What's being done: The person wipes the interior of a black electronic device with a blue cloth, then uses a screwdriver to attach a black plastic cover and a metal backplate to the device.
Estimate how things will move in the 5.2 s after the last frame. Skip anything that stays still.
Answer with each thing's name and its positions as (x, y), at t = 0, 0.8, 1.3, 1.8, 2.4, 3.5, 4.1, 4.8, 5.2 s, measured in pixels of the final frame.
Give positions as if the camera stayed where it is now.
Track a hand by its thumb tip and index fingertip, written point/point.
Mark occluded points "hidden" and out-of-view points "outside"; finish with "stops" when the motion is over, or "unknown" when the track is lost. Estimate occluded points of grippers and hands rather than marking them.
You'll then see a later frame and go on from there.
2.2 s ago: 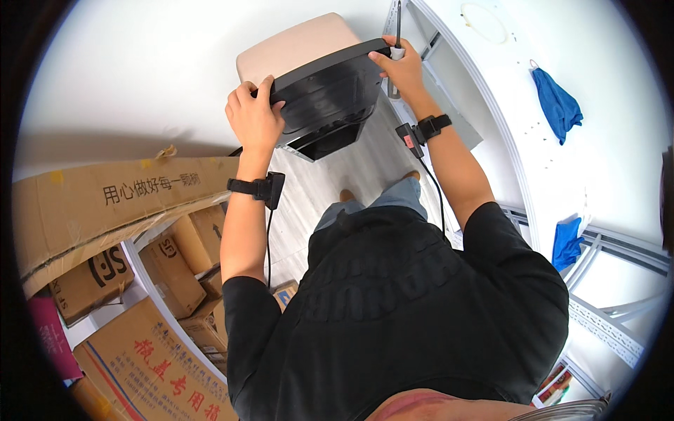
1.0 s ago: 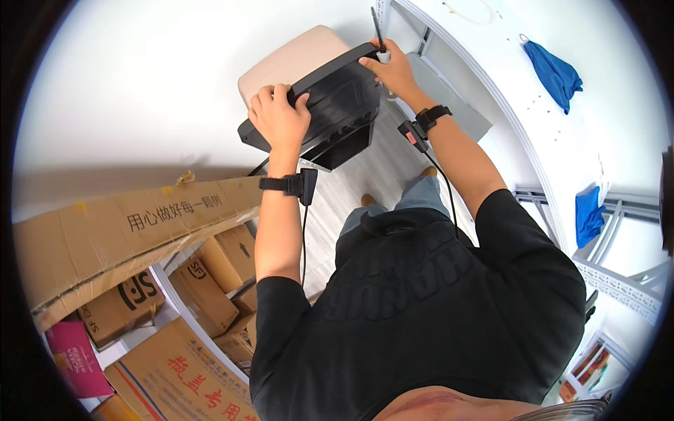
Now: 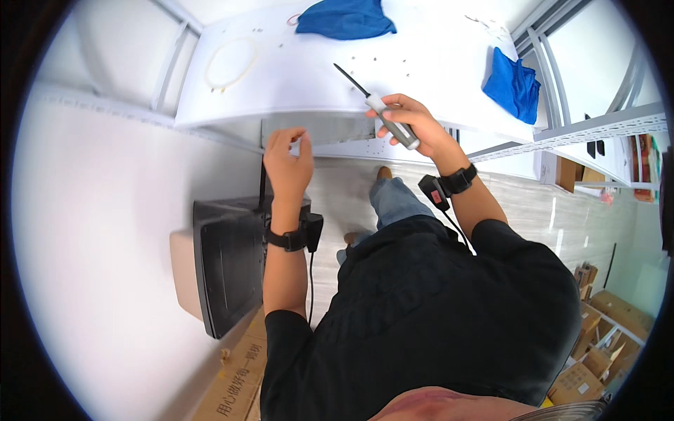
screwdriver with gray and white handle: (378, 106) (421, 60) (349, 87) (302, 190) (285, 277) (255, 282) (247, 283) stops
small dark screw: (375, 59) (373, 54) (283, 78) (238, 222) (241, 302) (207, 308) (205, 310) hidden hidden
left hand: (306, 136)/(302, 129) (367, 68)/(364, 66) (275, 97)/(283, 92) (243, 214)/(246, 208) (243, 282)/(246, 279) (208, 279)/(198, 279) (210, 280)/(199, 280) unknown
right hand: (386, 112)/(379, 101) (436, 70)/(424, 57) (375, 89)/(358, 82) (326, 186)/(307, 182) (303, 277)/(288, 267) (270, 283)/(266, 274) (269, 292)/(262, 274) (261, 289)/(264, 280) (260, 294)/(265, 281)

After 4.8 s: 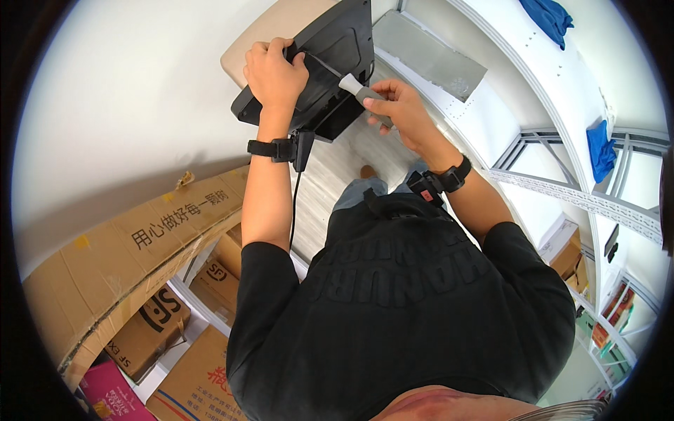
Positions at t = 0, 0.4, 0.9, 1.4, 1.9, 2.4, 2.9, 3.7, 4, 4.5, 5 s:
screwdriver with gray and white handle: (351, 84) (349, 87) (349, 89) (349, 89) (352, 93) (452, 107) (557, 129) (575, 117) (567, 91) (533, 73) (466, 75)
small dark screw: (559, 67) (559, 67) (559, 67) (559, 67) (559, 67) (559, 67) (559, 67) (555, 66) (557, 49) (506, 30) (424, 33)
right hand: (369, 93)/(368, 94) (359, 99)/(366, 96) (355, 101)/(365, 86) (351, 101)/(356, 98) (358, 102)/(360, 101) (464, 127)/(458, 110) (559, 143)/(559, 133) (578, 129)/(577, 122) (573, 105)/(570, 96) (544, 85)/(537, 76) (482, 87)/(473, 81)

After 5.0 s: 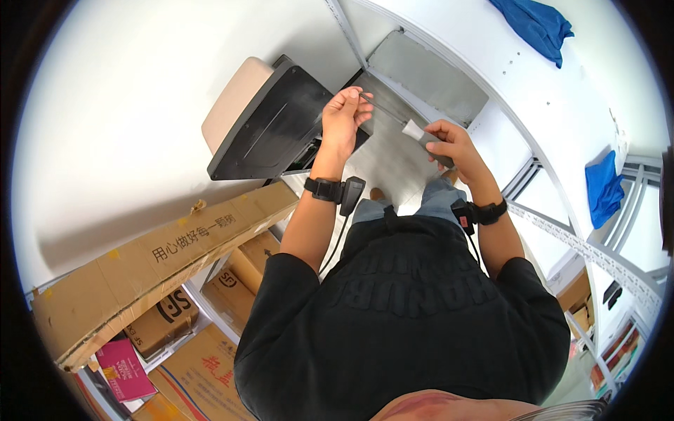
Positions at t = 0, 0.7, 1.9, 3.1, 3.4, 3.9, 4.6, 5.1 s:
screwdriver with gray and white handle: (413, 131) (344, 113) (337, 101) stops
small dark screw: (359, 94) (291, 79) hidden hidden hidden hidden hidden hidden
left hand: (353, 90)/(362, 90) (297, 75)/(291, 58) (299, 74)/(297, 58) stops
right hand: (429, 143)/(425, 133) (358, 128)/(357, 120) (349, 113)/(354, 101) (351, 111)/(357, 108) (350, 110)/(356, 107) (348, 108)/(353, 111) (347, 109)/(353, 103) (359, 102)/(356, 105)

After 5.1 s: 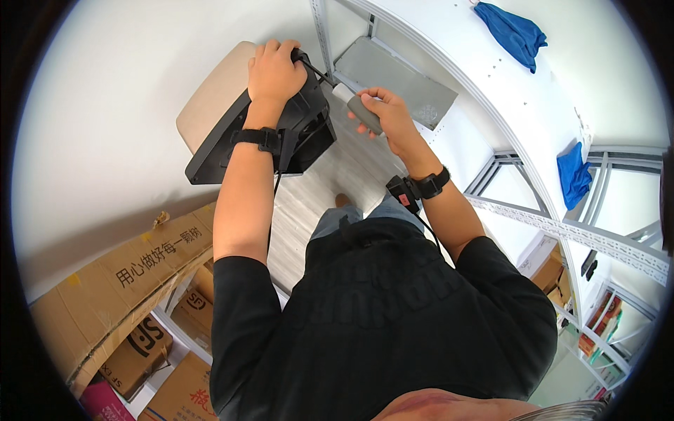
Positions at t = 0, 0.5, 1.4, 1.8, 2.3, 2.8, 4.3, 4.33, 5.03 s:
screwdriver with gray and white handle: (343, 94) (391, 115) (526, 127) (529, 123) (520, 99) (479, 110) (326, 195) (323, 194) (266, 209)
small dark screw: (500, 59) (500, 59) (500, 59) (489, 56) (497, 52) (441, 75) (267, 192) (264, 191) (211, 179)
left hand: (295, 61)/(297, 47) (291, 61)/(289, 45) (489, 65)/(486, 57) (487, 61)/(484, 58) (486, 47)/(487, 50) (427, 75)/(430, 76) (265, 189)/(269, 186) (263, 189)/(267, 186) (212, 182)/(207, 176)
right hand: (364, 95)/(358, 98) (408, 120)/(404, 119) (529, 144)/(529, 136) (532, 139)/(533, 132) (526, 118)/(526, 107) (495, 124)/(487, 111) (347, 200)/(338, 189) (345, 200)/(335, 189) (283, 225)/(279, 212)

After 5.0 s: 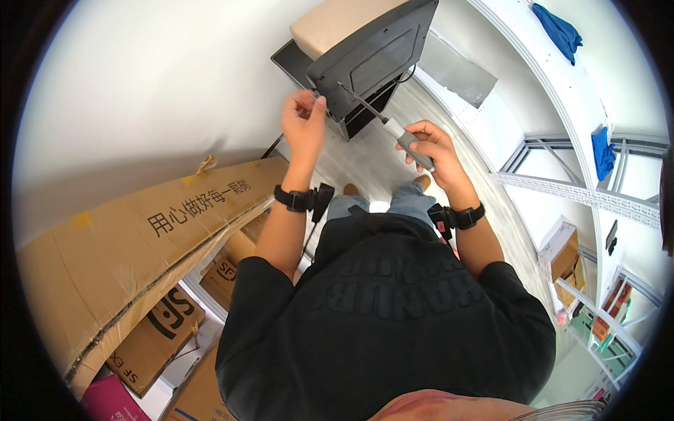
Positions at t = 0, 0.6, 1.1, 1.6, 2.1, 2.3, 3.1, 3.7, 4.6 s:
screwdriver with gray and white handle: (394, 128) (379, 125) (374, 118) (375, 113) (376, 115) (373, 117) (372, 120) (374, 123) (461, 128)
small dark screw: (340, 84) (327, 79) hidden hidden hidden hidden hidden hidden hidden
left hand: (322, 98)/(315, 91) (324, 80)/(320, 61) (323, 80)/(320, 61) (324, 79)/(318, 61) (324, 80)/(321, 61) (323, 80)/(320, 61) (323, 81)/(321, 64) (324, 83)/(323, 66) (307, 83)/(300, 65)
right hand: (414, 144)/(407, 133) (398, 141)/(393, 127) (388, 143)/(392, 120) (398, 124)/(402, 110) (392, 130)/(401, 110) (390, 134)/(396, 113) (390, 126)/(389, 119) (393, 126)/(384, 126) (476, 134)/(465, 131)

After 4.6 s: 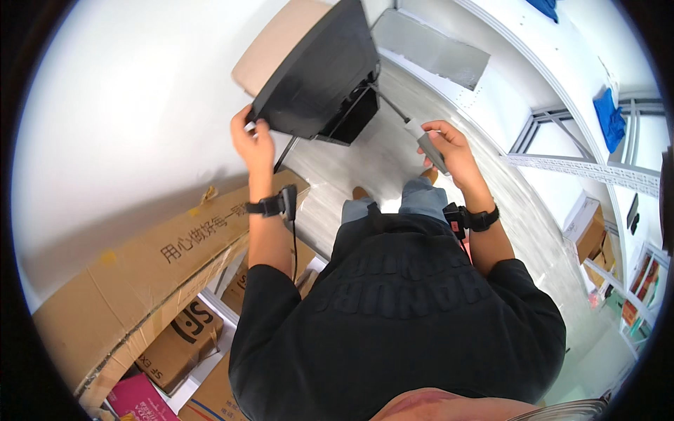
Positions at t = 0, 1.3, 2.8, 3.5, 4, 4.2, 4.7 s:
screwdriver with gray and white handle: (414, 128) (546, 73) (388, 134) (347, 161) (344, 158) (338, 159) (331, 157)
small dark screw: hidden (513, 18) (331, 133) (304, 159) (302, 143) (297, 139) (290, 133)
left hand: (259, 120)/(249, 107) (513, 20)/(512, 14) (326, 132)/(331, 131) (299, 156)/(306, 156) (296, 141)/(304, 141) (291, 138)/(298, 137) (289, 137)/(293, 132)
right hand: (431, 132)/(421, 129) (547, 85)/(547, 78) (409, 138)/(396, 130) (365, 169)/(359, 157) (356, 167)/(357, 160) (349, 166)/(350, 162) (341, 167)/(342, 164)

